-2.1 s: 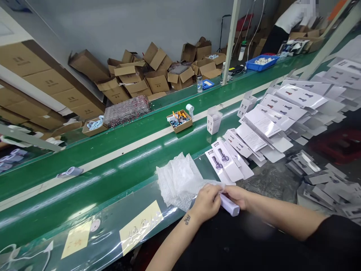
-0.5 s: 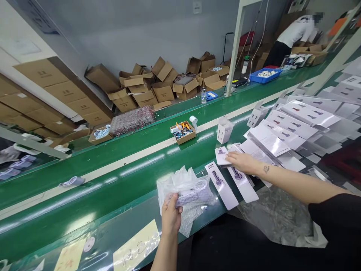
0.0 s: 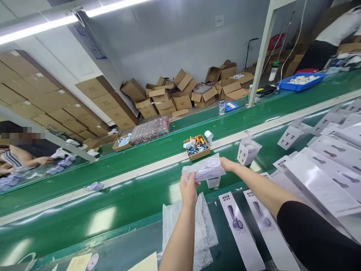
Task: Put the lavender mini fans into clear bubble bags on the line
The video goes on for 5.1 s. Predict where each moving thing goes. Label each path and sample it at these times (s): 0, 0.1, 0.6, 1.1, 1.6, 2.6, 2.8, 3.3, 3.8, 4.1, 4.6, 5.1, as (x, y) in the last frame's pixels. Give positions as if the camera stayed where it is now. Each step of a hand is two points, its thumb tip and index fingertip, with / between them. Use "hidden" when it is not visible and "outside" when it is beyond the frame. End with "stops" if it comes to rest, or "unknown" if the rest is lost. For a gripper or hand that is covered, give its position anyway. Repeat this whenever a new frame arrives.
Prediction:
lavender mini fan: (203, 170) (204, 170) hidden hidden hidden hidden hidden hidden hidden hidden hidden outside
clear bubble bag: hidden hidden hidden hidden (192, 223) (190, 242) (187, 249) (185, 261) outside (173, 242) (168, 246) outside
white fan packaging box: (214, 180) (214, 176) (216, 171) (216, 163) (212, 168) (219, 177) stops
left hand: (192, 173)/(192, 173) (196, 173)/(195, 173) (218, 174)/(219, 167) (213, 202)/(213, 199) (202, 239)/(206, 231) outside outside outside outside (152, 269)/(159, 257) (149, 257)/(158, 252) unknown
right hand: (215, 167)/(212, 167) (216, 166)/(213, 167) (218, 164)/(218, 166) (216, 155)/(214, 156) (212, 175)/(210, 168) (195, 228)/(197, 232) (192, 263)/(199, 245) outside (202, 234)/(202, 218) (191, 218)/(199, 206) (199, 227)/(202, 215) outside

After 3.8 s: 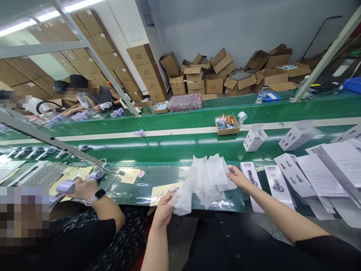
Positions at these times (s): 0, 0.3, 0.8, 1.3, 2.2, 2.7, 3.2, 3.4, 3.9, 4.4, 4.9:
lavender mini fan: hidden hidden hidden (157, 170) (165, 172) (181, 209) (207, 206) (212, 206) (235, 217) (254, 204) (229, 193)
clear bubble bag: (185, 193) (198, 177) (195, 178) (190, 215) (166, 225) (182, 194) (200, 197) (201, 191) (217, 200) (241, 205) (221, 197)
left hand: (179, 197)/(180, 194) (190, 178)/(193, 177) (189, 172)/(192, 174) unknown
right hand: (227, 173)/(227, 167) (215, 168)/(221, 164) (220, 174)/(223, 170) (209, 192)/(214, 199) (164, 174)/(169, 172) (186, 218)/(185, 199) (206, 209)/(205, 194) (211, 206)/(209, 191) (227, 201)/(231, 205) (264, 210)/(256, 211) (267, 211)/(254, 200)

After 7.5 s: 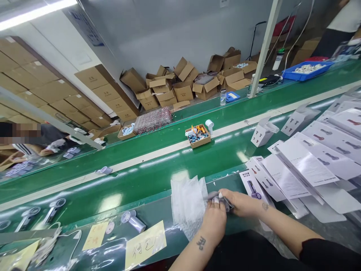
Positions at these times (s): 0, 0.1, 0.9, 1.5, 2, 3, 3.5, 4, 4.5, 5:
lavender mini fan: (134, 221) (134, 221) (138, 217) (222, 213) (228, 240) (245, 243) (251, 241) (254, 243) (235, 218) (229, 202)
clear bubble bag: hidden hidden (192, 211) (194, 208) (197, 207) (207, 210) (207, 196) (204, 193) (204, 226) (194, 218)
white fan packaging box: (218, 202) (215, 194) (229, 147) (238, 142) stops
left hand: (221, 216)/(224, 202) (219, 211)/(224, 197) (150, 212)/(151, 214) (190, 219)/(192, 218) (194, 210)/(197, 210) (202, 207)/(201, 209) (207, 193)/(207, 192) (216, 200)/(219, 199) (199, 212)/(201, 215) outside/(190, 227)

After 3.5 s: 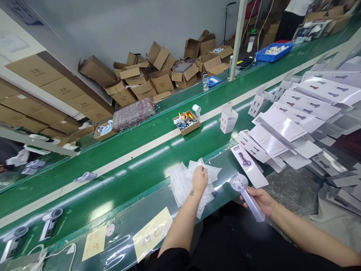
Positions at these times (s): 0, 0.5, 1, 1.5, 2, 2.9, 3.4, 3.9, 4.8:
lavender mini fan: (247, 197) (249, 194) (233, 185) (222, 186) (226, 223) (223, 243) (241, 222) (258, 218) (268, 174)
clear bubble bag: (205, 172) (202, 171) (210, 191) (200, 187) (191, 207) (200, 198) (212, 188) (242, 193) (246, 174)
left hand: (205, 170)/(204, 170) (214, 174)/(216, 173) (203, 181)/(205, 184) (197, 231)/(197, 197) (186, 213)/(183, 219) (199, 217)/(204, 217) (220, 208)/(223, 211) (235, 202)/(236, 208) (244, 192)/(232, 157)
right hand: (245, 191)/(241, 188) (248, 191)/(243, 187) (239, 190)/(225, 171) (228, 168)/(224, 165) (228, 197)/(218, 181) (216, 213)/(213, 199) (230, 199)/(234, 200) (253, 203)/(260, 206) (253, 179)/(253, 181)

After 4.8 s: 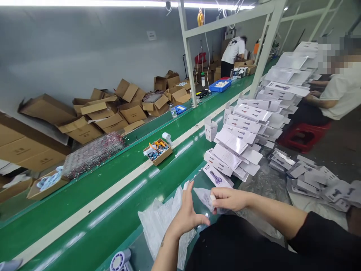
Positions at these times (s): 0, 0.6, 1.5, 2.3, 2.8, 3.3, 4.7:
lavender mini fan: (210, 199) (202, 210) (190, 190) (196, 186) (187, 183) hidden hidden
lavender mini fan: (121, 263) (121, 263) (121, 263) (121, 263) (121, 263) (119, 270) (206, 234)
clear bubble bag: (208, 199) (202, 209) (190, 190) (196, 186) (187, 183) hidden hidden
white fan packaging box: (232, 140) (232, 142) (195, 186) (197, 192) (192, 182) (184, 156) (189, 148)
left hand: (211, 219)/(196, 183) (189, 200)/(189, 202) (184, 194)/(184, 194) (196, 188)/(192, 185) (178, 203)/(175, 196) (129, 270)/outside (187, 224)/(190, 223)
right hand: (212, 203)/(215, 205) (241, 153)/(240, 152) (204, 196)/(200, 197) (200, 197)/(196, 191) (193, 185)/(187, 176) (177, 161)/(177, 154) (205, 238)/(198, 225)

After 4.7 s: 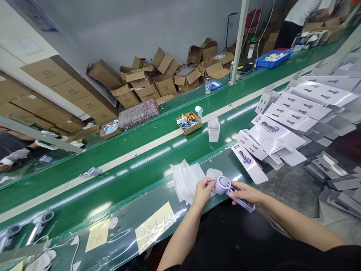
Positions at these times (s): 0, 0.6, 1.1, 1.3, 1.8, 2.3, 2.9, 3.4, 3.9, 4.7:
lavender mini fan: (233, 193) (238, 198) (247, 200) (248, 204) (245, 181) (227, 174) (210, 165) (215, 162) (221, 160) hidden
clear bubble bag: (213, 179) (218, 173) (227, 174) (236, 198) (241, 180) (224, 175) (207, 165) (212, 163) (218, 162) hidden
clear bubble bag: hidden hidden hidden hidden hidden (235, 178) (235, 178) (235, 178) (235, 178) (218, 155)
white fan packaging box: hidden hidden hidden hidden (275, 135) (246, 151) (220, 167) (219, 169) (218, 162) (211, 136)
left hand: (214, 181)/(216, 182) (215, 186)/(218, 187) (233, 194)/(236, 194) (236, 188)/(235, 190) (243, 197)/(233, 169) (221, 176)/(218, 174) (198, 166)/(197, 165) (206, 162)/(204, 165) (214, 158)/(211, 158) (215, 175)/(216, 176)
right hand: (232, 195)/(224, 185) (233, 193)/(229, 188) (239, 188)/(240, 186) (244, 195)/(249, 200) (247, 177)/(243, 180) unknown

